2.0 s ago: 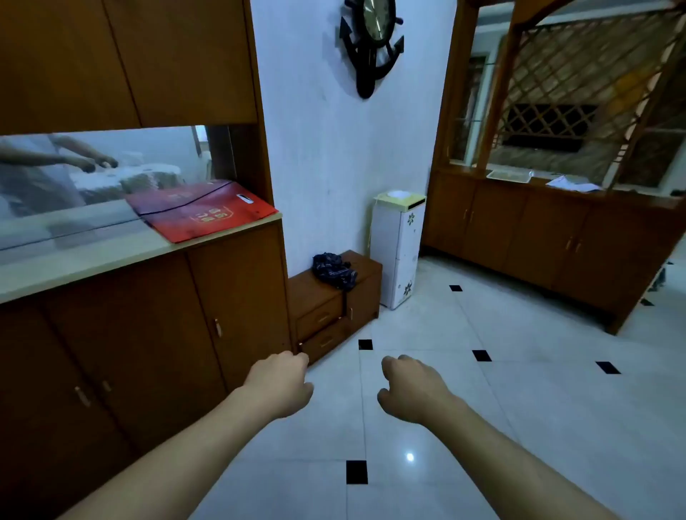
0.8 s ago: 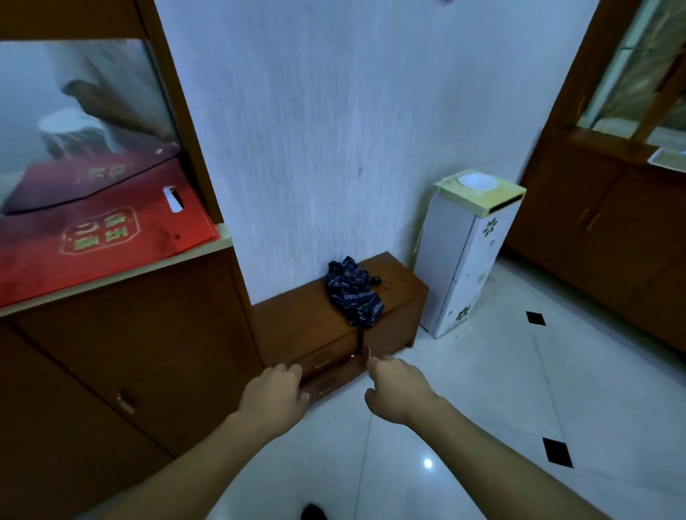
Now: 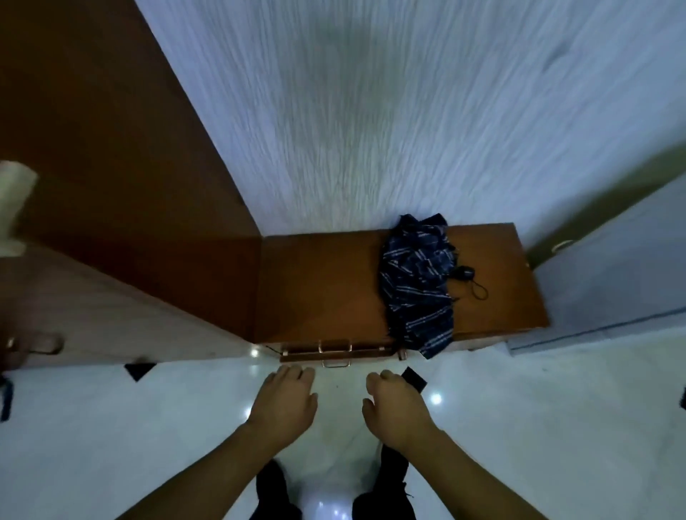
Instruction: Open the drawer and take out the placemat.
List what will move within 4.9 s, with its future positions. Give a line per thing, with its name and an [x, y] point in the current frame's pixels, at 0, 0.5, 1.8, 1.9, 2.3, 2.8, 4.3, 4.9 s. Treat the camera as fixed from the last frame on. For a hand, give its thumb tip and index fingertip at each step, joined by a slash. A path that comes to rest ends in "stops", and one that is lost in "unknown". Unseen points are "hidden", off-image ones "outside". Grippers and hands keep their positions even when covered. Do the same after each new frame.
wooden drawer with white interior: [334, 345] [334, 345] [339, 398] [337, 395] [329, 405] stops
pink floral placemat: hidden hidden [331, 372] [331, 372] [331, 371] [331, 373] [338, 403] [371, 501]
left hand: [317, 390]/[315, 369] [335, 367]/[334, 349] [338, 465]/[334, 449] [335, 437]/[335, 435] [309, 399]/[293, 386] [307, 401]/[298, 391] [276, 420]/[272, 430] [252, 472]/[245, 465]
right hand: [365, 395]/[371, 391] [357, 372]/[356, 366] [347, 456]/[348, 443] [348, 431]/[349, 437] [355, 385]/[369, 382] [354, 380]/[363, 385] [402, 410]/[404, 427] outside

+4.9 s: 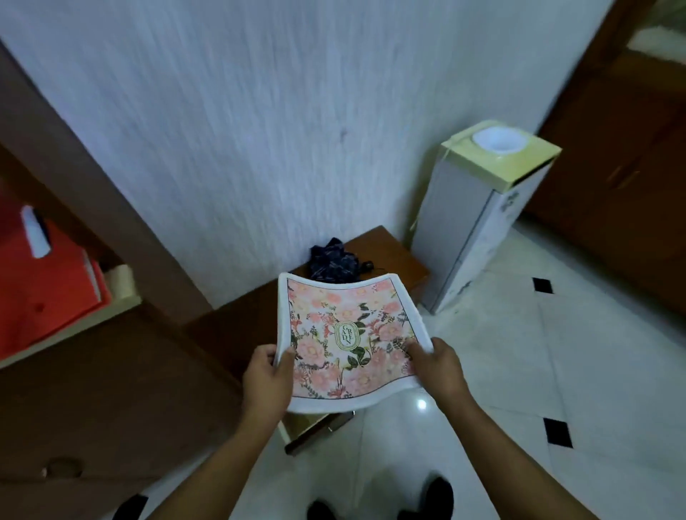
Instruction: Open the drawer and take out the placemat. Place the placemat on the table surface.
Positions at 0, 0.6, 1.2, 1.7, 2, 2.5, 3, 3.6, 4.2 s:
pink floral placemat: [347, 340] outside hidden hidden hidden hidden hidden hidden hidden
left hand: [291, 349]/[286, 353] outside outside unknown
right hand: [409, 340]/[415, 354] outside unknown

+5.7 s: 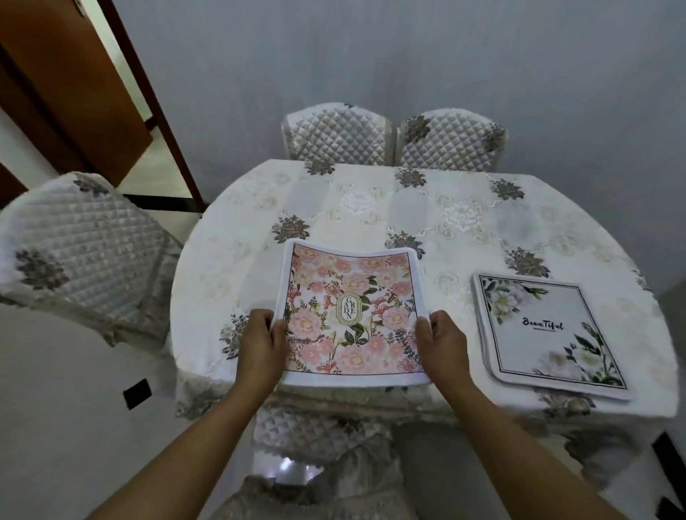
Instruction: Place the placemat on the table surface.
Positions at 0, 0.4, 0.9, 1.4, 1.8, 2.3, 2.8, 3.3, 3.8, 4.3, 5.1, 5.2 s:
white placemat with corner flowers and script lettering: [547, 330] [547, 330] [547, 330] [547, 330] [547, 330] [547, 330] [547, 330] [547, 330] [547, 330] [530, 326] [540, 309] [551, 295]
left hand: [278, 320]/[278, 327] [281, 319]/[282, 326] [316, 347]/[304, 327] [299, 349]/[292, 328] [326, 288]/[322, 264] [308, 276]/[296, 260] [301, 344]/[284, 324] [305, 343]/[286, 326] [483, 387]/[470, 375] [499, 333]/[492, 330] [541, 292]/[546, 296] [562, 280]/[566, 284]
right hand: [424, 319]/[429, 336] [395, 323]/[400, 336] [348, 342]/[360, 320] [357, 352]/[371, 328] [328, 276]/[332, 262] [363, 279]/[376, 265] [361, 340]/[380, 325] [369, 339]/[381, 334] [588, 390]/[593, 395] [615, 361]/[625, 361] [628, 285]/[639, 293] [641, 267]/[649, 277]

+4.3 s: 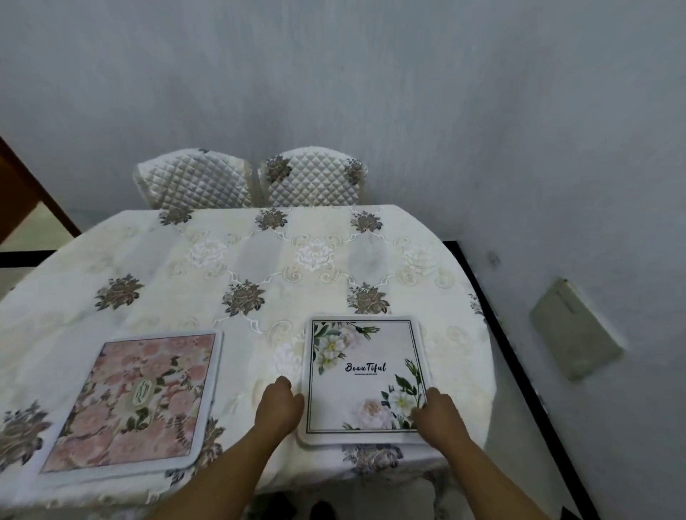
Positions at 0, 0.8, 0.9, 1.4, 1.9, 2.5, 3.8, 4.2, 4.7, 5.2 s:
white placemat with corner flowers and script lettering: [366, 374] [366, 356] [372, 341] [417, 312] [467, 261] [434, 205] [333, 197] [327, 228] [320, 250] [322, 250]
left hand: [296, 398]/[289, 397] [327, 351]/[328, 356] [336, 338]/[339, 343] [390, 309]/[393, 319] [455, 256]/[468, 260] [424, 197]/[430, 200] [372, 185]/[375, 184] [373, 202]/[373, 199] [361, 220]/[359, 217] [344, 211]/[355, 220]
right hand: [414, 414]/[424, 411] [429, 327]/[435, 335] [435, 308]/[441, 318] [483, 275]/[489, 285] [525, 226]/[530, 234] [473, 168]/[479, 173] [318, 145]/[322, 147] [292, 187]/[295, 189] [282, 223]/[283, 218] [305, 218]/[297, 224]

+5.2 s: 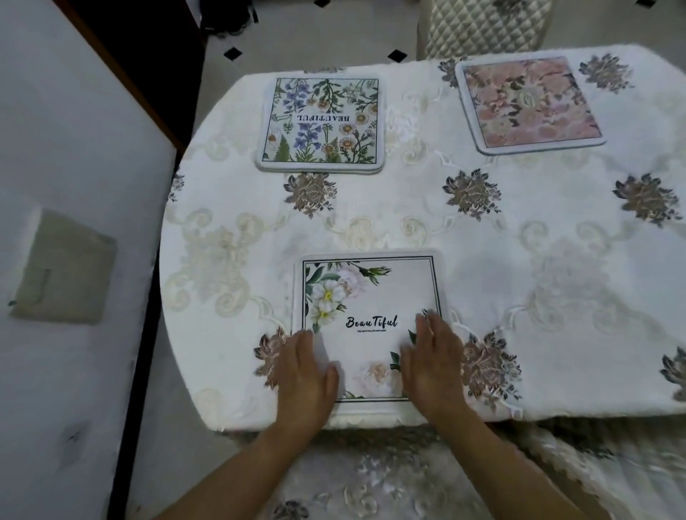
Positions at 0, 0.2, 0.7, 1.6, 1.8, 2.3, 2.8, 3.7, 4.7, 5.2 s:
left hand: [328, 362]/[307, 337] [355, 390]/[346, 357] [327, 373]/[318, 340] [315, 296]/[302, 272] [314, 362]/[302, 332] [281, 363]/[280, 351] [20, 237]/[26, 228] [118, 72]/[121, 68] [301, 50]/[315, 59] [366, 90]/[384, 95]
right hand: [411, 345]/[425, 320] [356, 384]/[357, 349] [411, 361]/[416, 332] [419, 293]/[435, 266] [425, 359]/[441, 326] [389, 365]/[395, 362] [152, 272]/[138, 266] [180, 104]/[182, 99] [259, 90]/[264, 102] [273, 103]/[260, 108]

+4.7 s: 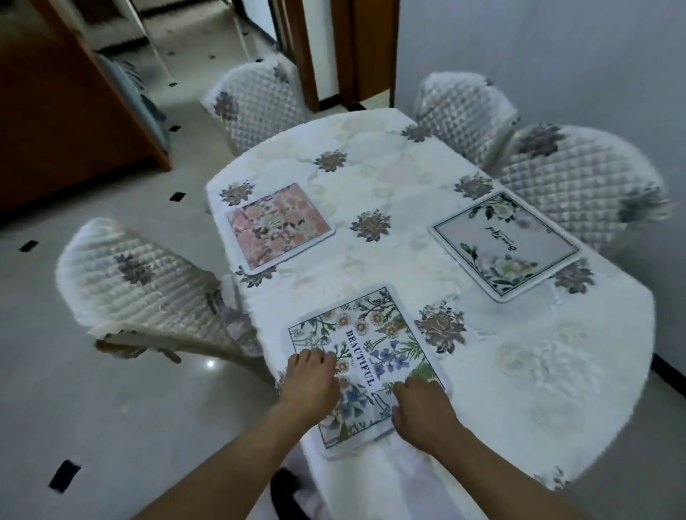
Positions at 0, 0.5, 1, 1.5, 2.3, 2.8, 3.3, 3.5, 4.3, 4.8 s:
wildflower placemat with BEAUTIFUL in capitals: [362, 362] [359, 362] [346, 364] [192, 317] outside outside [4, 139] [36, 116] [167, 54] [215, 73]
left hand: [331, 376]/[330, 361] [319, 322]/[314, 308] [314, 313]/[307, 315] [122, 291]/[119, 299] outside outside outside outside [143, 35]/[141, 39] [222, 38]/[223, 42]
right hand: [397, 404]/[401, 399] [379, 412]/[391, 426] [379, 408]/[373, 418] [243, 321]/[238, 337] outside outside [31, 127]/[31, 131] [54, 106]/[54, 112] [172, 50]/[170, 56] [187, 82]/[184, 86]

